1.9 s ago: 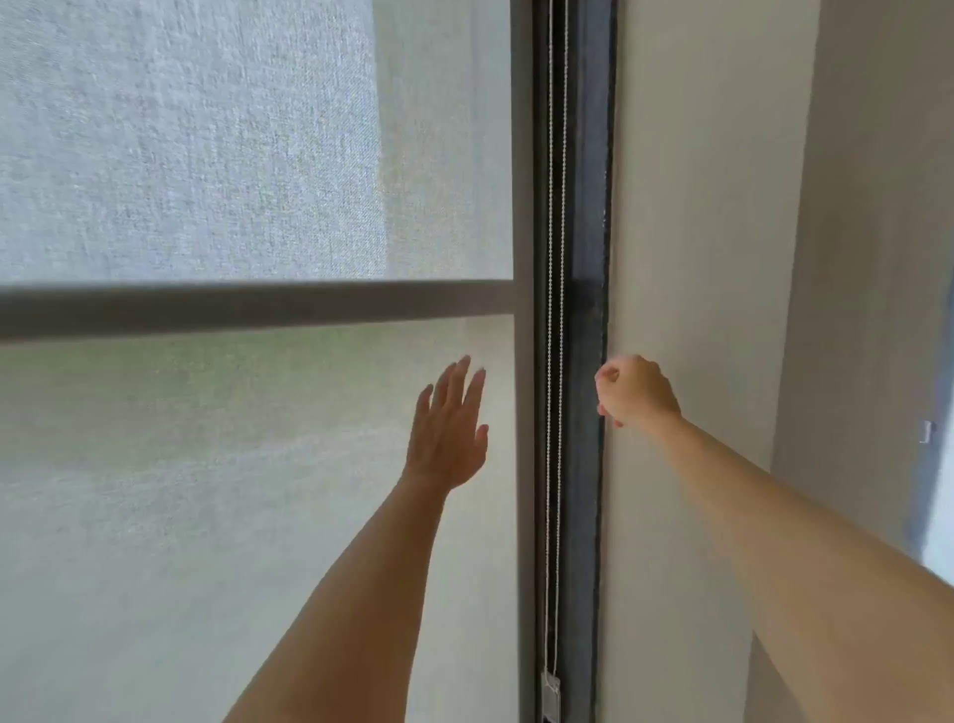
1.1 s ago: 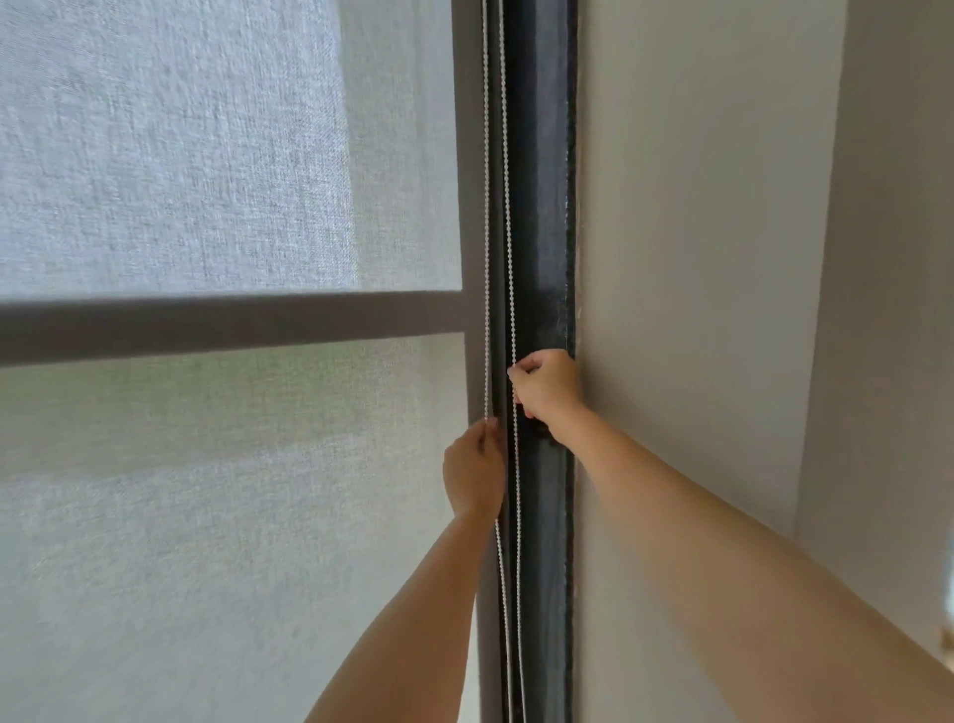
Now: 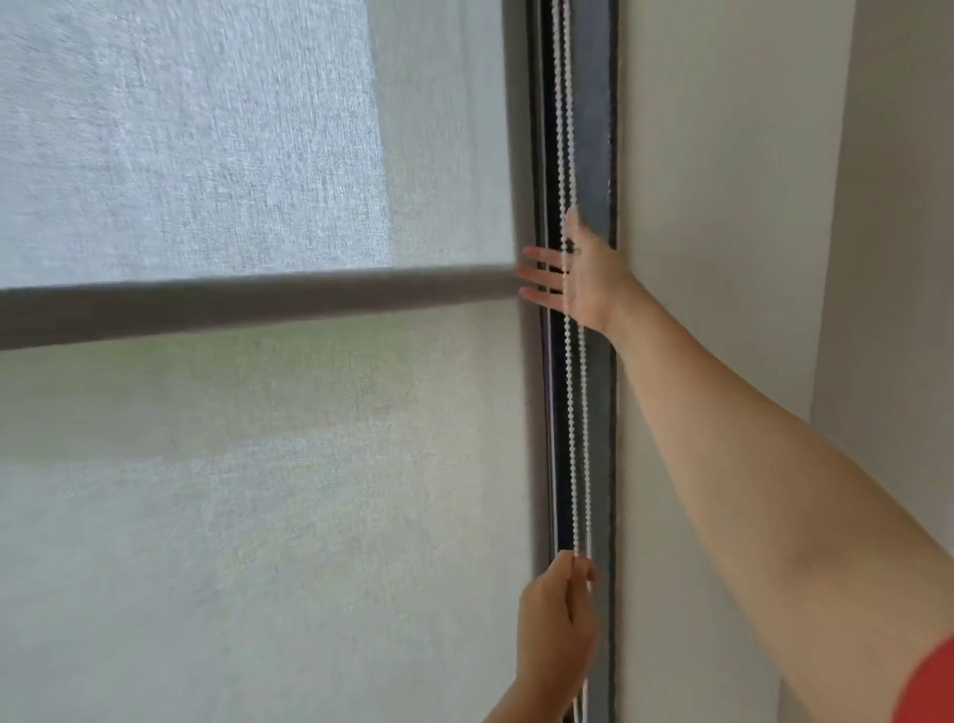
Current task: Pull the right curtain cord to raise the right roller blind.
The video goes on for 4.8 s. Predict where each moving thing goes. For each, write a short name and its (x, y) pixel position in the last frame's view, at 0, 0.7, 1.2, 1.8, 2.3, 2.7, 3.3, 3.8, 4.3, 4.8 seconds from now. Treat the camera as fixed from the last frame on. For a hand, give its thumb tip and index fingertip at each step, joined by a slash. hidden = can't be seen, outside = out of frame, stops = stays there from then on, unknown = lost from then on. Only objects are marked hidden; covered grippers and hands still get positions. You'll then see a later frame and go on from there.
white beaded blind cord: (572, 373) (558, 385) (615, 406) (624, 414) (559, 416) (570, 416) (636, 424) (584, 411) (570, 374) (599, 388)
grey fabric roller blind: (268, 358) (268, 358) (279, 401) (275, 397) (283, 395) (250, 404) (251, 407) (279, 391) (264, 372) (254, 322)
left hand: (576, 560)/(594, 587) (527, 538)/(549, 555) (485, 501)/(505, 500) (562, 279)/(577, 271) (539, 178)/(582, 194) (565, 437)/(596, 462) (623, 692)/(650, 721) (561, 246)/(600, 249) (571, 391)/(602, 404) (587, 656)/(614, 646)
right hand: (558, 213)/(546, 228) (580, 211)/(560, 224) (622, 276)/(606, 296) (617, 443)/(602, 473) (574, 664)/(567, 700) (568, 427)/(540, 438) (663, 166)/(650, 164) (581, 513)/(565, 541) (610, 424)/(592, 405) (609, 348)/(586, 364)

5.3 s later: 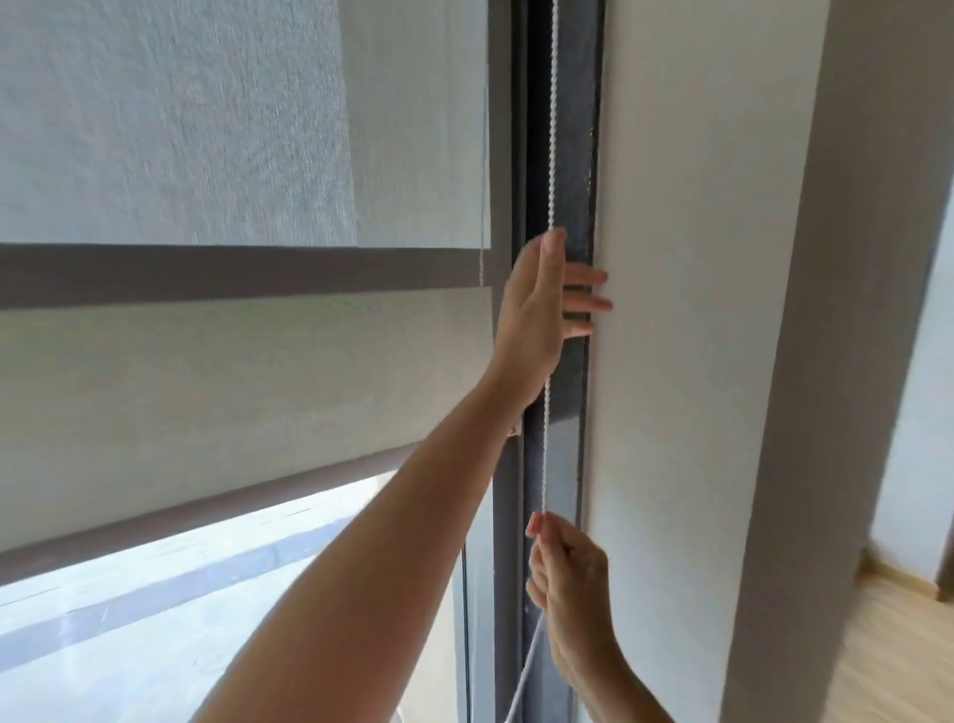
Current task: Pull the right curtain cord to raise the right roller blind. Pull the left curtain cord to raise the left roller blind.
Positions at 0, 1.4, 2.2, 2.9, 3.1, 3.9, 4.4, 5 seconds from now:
white beaded blind cord: (546, 402) (598, 400) (606, 417) (584, 421) (592, 416) hidden hidden hidden
grey fabric roller blind: (253, 253) (253, 146) (241, 133) outside stops
left hand: (547, 237)/(576, 238) (579, 559)/(599, 599) (588, 588)/(611, 629) (574, 571)/(597, 604) (565, 565)/(586, 560) outside unknown
right hand: (536, 523)/(523, 548) (599, 307)/(591, 311) (607, 339)/(596, 346) (585, 332)/(566, 332) (596, 327)/(572, 317) (234, 438)/(221, 365) outside unknown

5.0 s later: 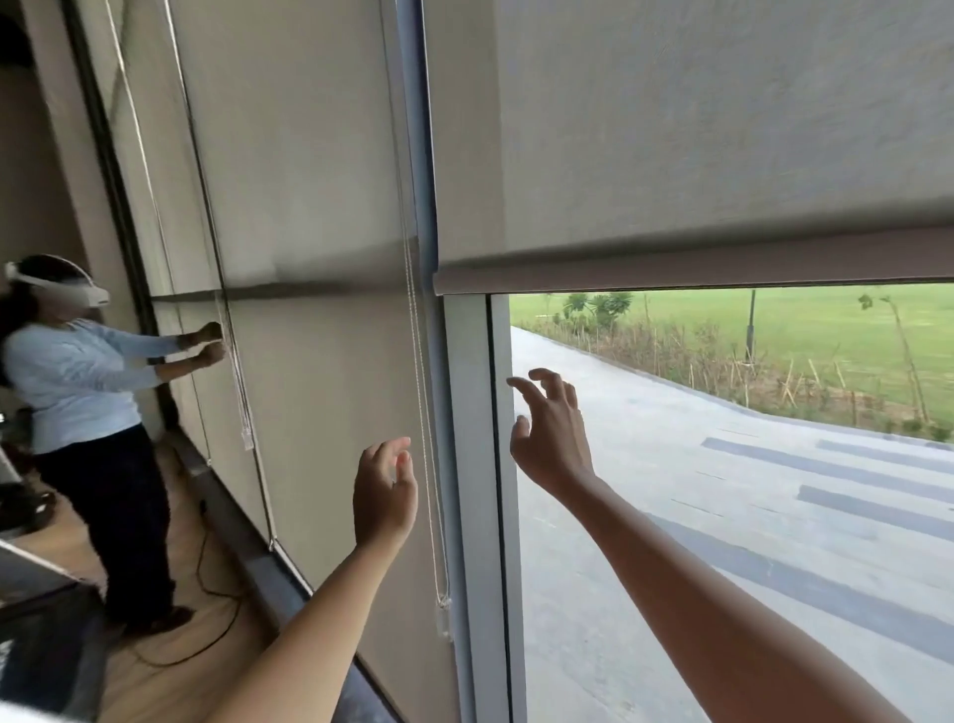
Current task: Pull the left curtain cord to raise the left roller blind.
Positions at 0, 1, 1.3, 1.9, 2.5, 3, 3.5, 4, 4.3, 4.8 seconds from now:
white beaded blind cord: (422, 388) (394, 364) (366, 357) (353, 365) (352, 374) (373, 384) (392, 394) (387, 381) (383, 381) (360, 381)
grey fabric roller blind: (320, 313) (320, 313) (320, 313) (314, 344) (312, 342) (309, 332) (324, 327) (325, 306) (320, 296) (317, 286)
left hand: (399, 459)/(407, 445) (400, 424)/(409, 430) (389, 441)/(395, 448) (322, 377)/(350, 364) (333, 433)/(340, 445) (380, 586)/(380, 604) (352, 363)/(380, 362) (377, 420)/(369, 432) (403, 525)/(392, 544) (405, 490)/(423, 500)
right hand: (526, 421)/(511, 380) (384, 287)/(379, 297) (351, 199)/(341, 201) (360, 379)/(337, 386) (375, 555)/(361, 556) (325, 263)/(301, 266) (392, 428)/(366, 433) (427, 418)/(415, 414) (361, 248)/(345, 248) (375, 339)/(354, 346)

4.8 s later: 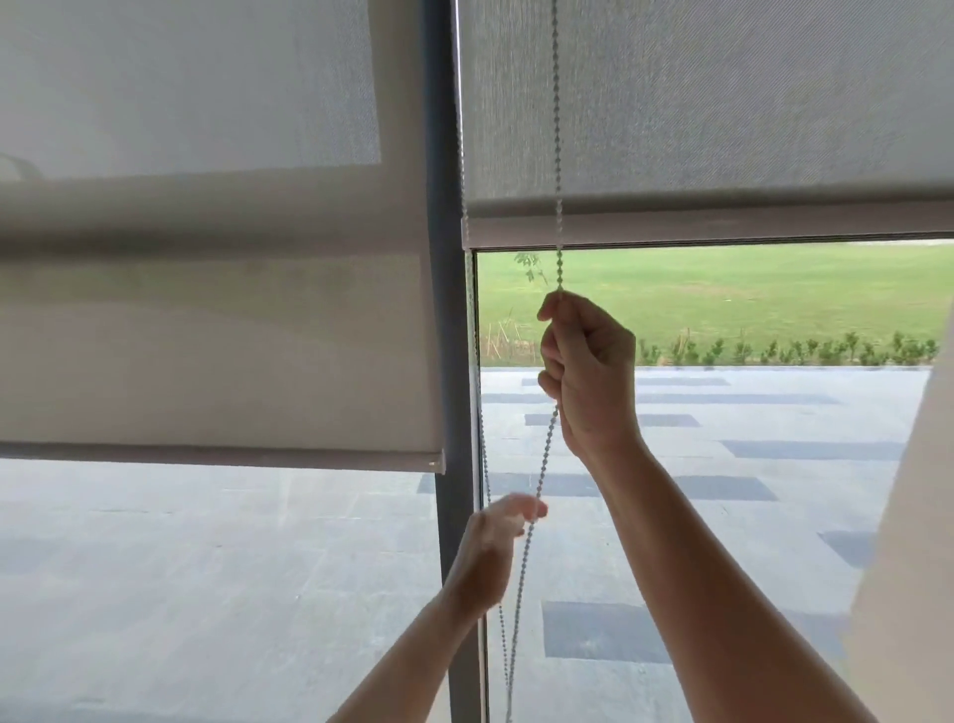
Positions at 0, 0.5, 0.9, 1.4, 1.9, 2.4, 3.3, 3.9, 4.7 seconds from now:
white beaded blind cord: (559, 373) (524, 406) (503, 358) (541, 372) (545, 384) (550, 403) (551, 366) (511, 388) (509, 381)
grey fabric roller blind: (216, 233) (220, 199) (218, 167) (206, 150) (207, 139) (189, 130) (175, 93) (156, 96) (174, 113)
left hand: (521, 516)/(552, 518) (504, 242)/(538, 252) (493, 371)/(516, 395) (525, 458)/(547, 483) (527, 495)/(548, 516) (538, 509)/(558, 534) (562, 545)/(583, 570) (507, 556)/(532, 580) (499, 524)/(521, 541)
right hand: (555, 308)/(536, 321) (526, 479)/(508, 498) (560, 277)/(537, 247) (526, 188)/(510, 194) (542, 263)/(522, 265) (545, 271)/(525, 277) (548, 319)/(526, 322) (515, 282)/(503, 260) (527, 319)/(506, 320)

